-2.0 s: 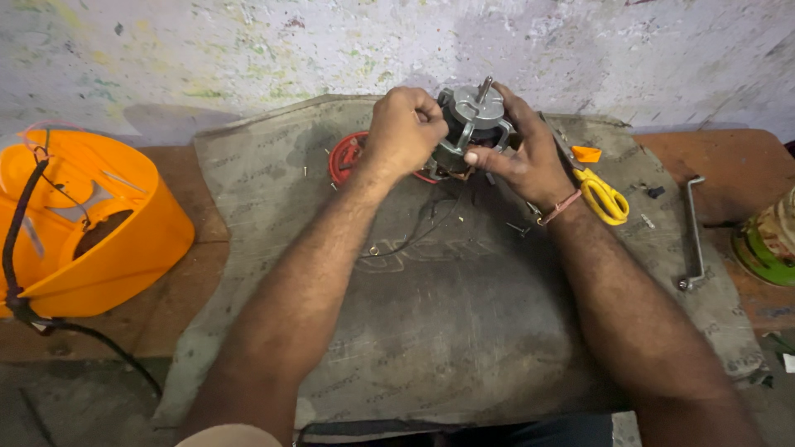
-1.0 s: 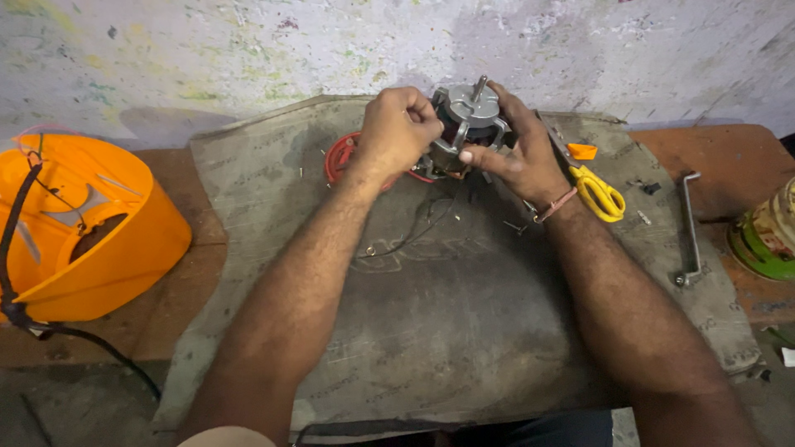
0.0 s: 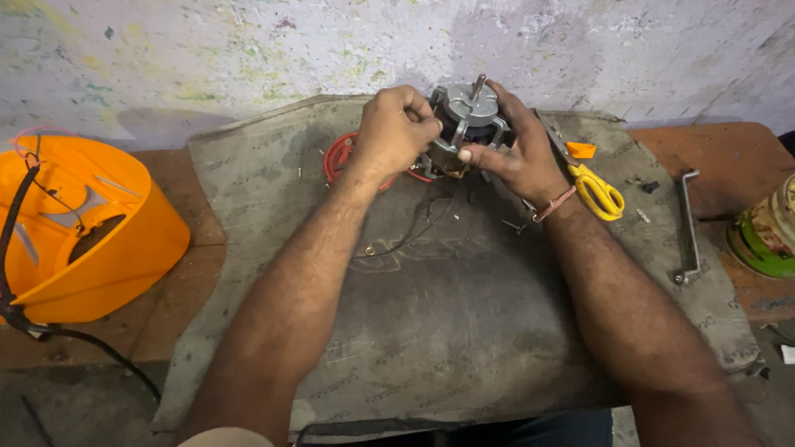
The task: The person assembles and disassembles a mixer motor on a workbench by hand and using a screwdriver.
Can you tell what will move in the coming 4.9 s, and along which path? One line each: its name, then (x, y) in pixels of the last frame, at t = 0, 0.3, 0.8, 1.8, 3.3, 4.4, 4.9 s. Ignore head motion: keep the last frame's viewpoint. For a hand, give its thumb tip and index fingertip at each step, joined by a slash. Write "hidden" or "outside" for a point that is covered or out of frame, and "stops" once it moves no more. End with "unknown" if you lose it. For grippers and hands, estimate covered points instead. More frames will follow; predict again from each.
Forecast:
metal mixer motor with wires: (463, 127) (463, 128) (463, 129) (464, 129) (452, 131) stops
left hand: (434, 125)/(427, 122) (433, 121)/(431, 120) (433, 123)/(430, 120) (432, 124)/(432, 116) (461, 147)/(454, 76) (453, 158)/(455, 82) (447, 158)/(449, 83)
right hand: (462, 157)/(487, 84) (461, 160)/(486, 85) (461, 159)/(486, 85) (462, 157)/(488, 86) (490, 134)/(485, 116) (486, 142)/(487, 134) (485, 141)/(486, 131)

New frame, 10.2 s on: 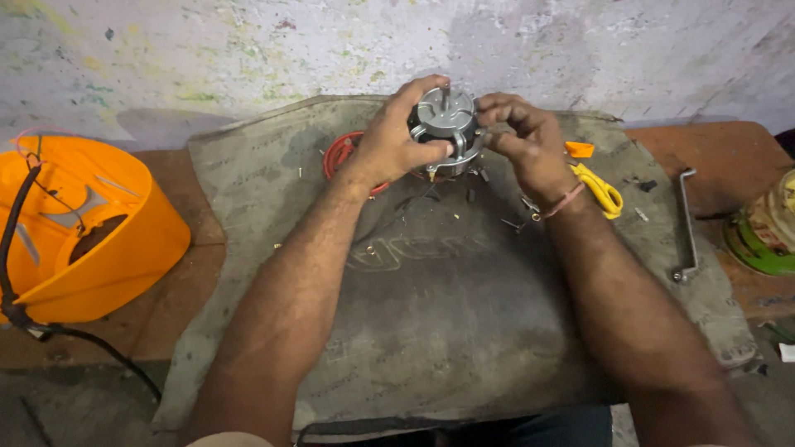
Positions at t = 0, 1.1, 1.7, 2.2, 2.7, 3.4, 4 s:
metal mixer motor with wires: (445, 130) (449, 131) (449, 130) (454, 131) (458, 125) (363, 52) (445, 112)
left hand: (444, 152)/(445, 81) (449, 154)/(450, 82) (452, 152)/(451, 78) (436, 128)/(410, 63) (485, 168)/(426, 110) (403, 82)/(366, 26) (451, 167)/(425, 63)
right hand: (489, 140)/(487, 128) (485, 133)/(493, 137) (489, 133)/(493, 136) (497, 129)/(503, 131) (498, 124)/(503, 123) (490, 116)/(490, 100) (472, 180)/(475, 159)

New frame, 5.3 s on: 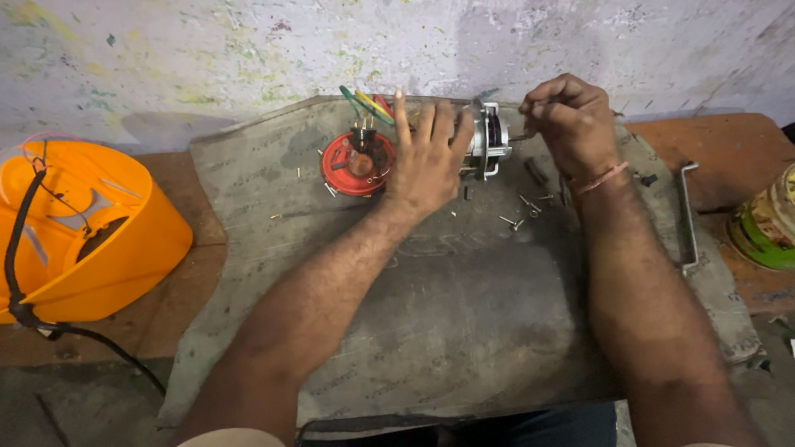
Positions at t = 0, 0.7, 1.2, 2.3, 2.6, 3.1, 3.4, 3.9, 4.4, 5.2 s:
metal mixer motor with wires: (462, 139) (464, 148) (465, 163) (455, 172) (455, 172) (455, 172) (455, 172) (455, 172) (461, 159) (476, 152)
small carbon brush: (524, 109) (516, 115) (509, 115) (475, 148) (466, 145) (443, 130) (427, 120) (399, 102) hidden hidden
left hand: (451, 155)/(465, 107) (454, 156)/(457, 121) (471, 211)/(457, 147) (472, 161)/(474, 144) (457, 153)/(458, 137) (485, 175)/(484, 164) (506, 183)/(504, 175) (394, 109)/(392, 103) (410, 117)/(408, 105) (438, 141)/(440, 131)
right hand: (542, 105)/(538, 98) (529, 110)/(525, 102) (521, 117)/(519, 102) (489, 149)/(487, 120) (506, 137)/(494, 122) (539, 111)/(491, 81) (548, 98)/(484, 61) (463, 207)/(451, 113) (462, 192)/(464, 134) (487, 185)/(486, 115)

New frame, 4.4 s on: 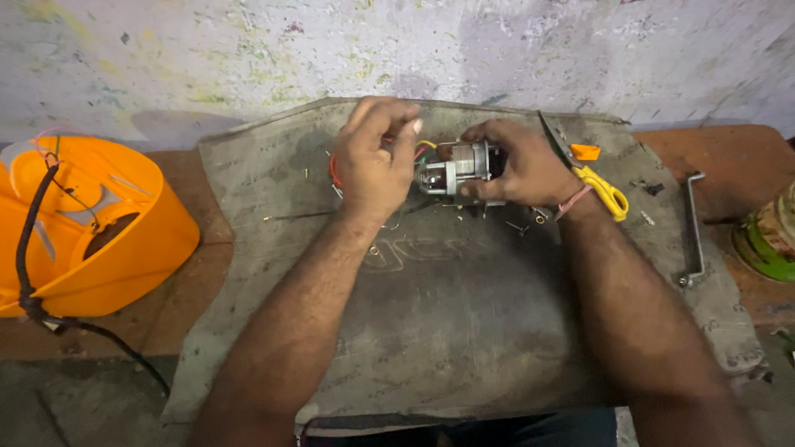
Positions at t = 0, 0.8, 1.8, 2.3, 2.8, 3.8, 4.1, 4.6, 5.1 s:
metal mixer motor with wires: (466, 166) (481, 159) (492, 156) (481, 165) (485, 167) (486, 171) (487, 171) (488, 172) (494, 179)
left hand: (415, 123)/(413, 111) (442, 146)/(444, 136) (461, 168)/(461, 162) (460, 235)/(469, 232) (458, 172)/(459, 159) (462, 164)/(467, 163) (471, 161)/(473, 153) (468, 160)/(484, 147) (468, 172)/(483, 157)
right hand: (465, 197)/(469, 139) (491, 190)/(490, 120) (499, 183)/(482, 122) (482, 164)/(486, 131) (485, 157)/(490, 128) (484, 152)/(492, 130) (485, 151)/(492, 130) (488, 150)/(495, 134) (488, 138)/(496, 114)

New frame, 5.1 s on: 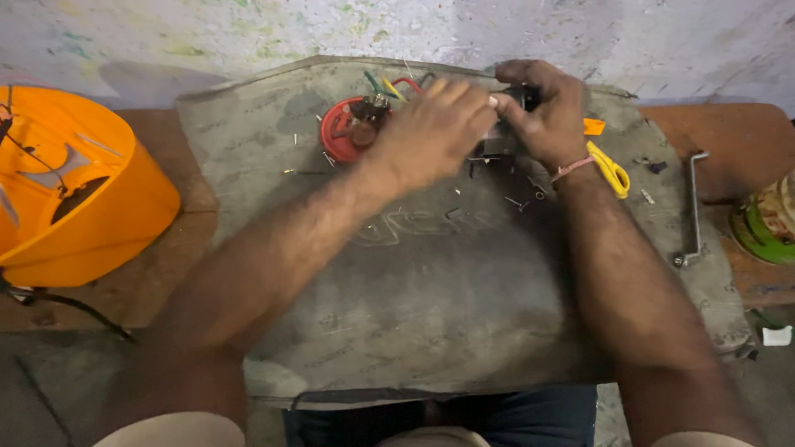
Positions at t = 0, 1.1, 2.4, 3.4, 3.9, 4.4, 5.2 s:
metal mixer motor with wires: (499, 137) (499, 120) stops
left hand: (470, 133)/(487, 117) (468, 113)/(481, 106) (475, 132)/(477, 120) (477, 116)/(467, 111) (456, 88)/(443, 71) (457, 104)/(468, 95) (463, 107)/(465, 98)
right hand: (492, 98)/(503, 72) (495, 80)/(514, 59) stops

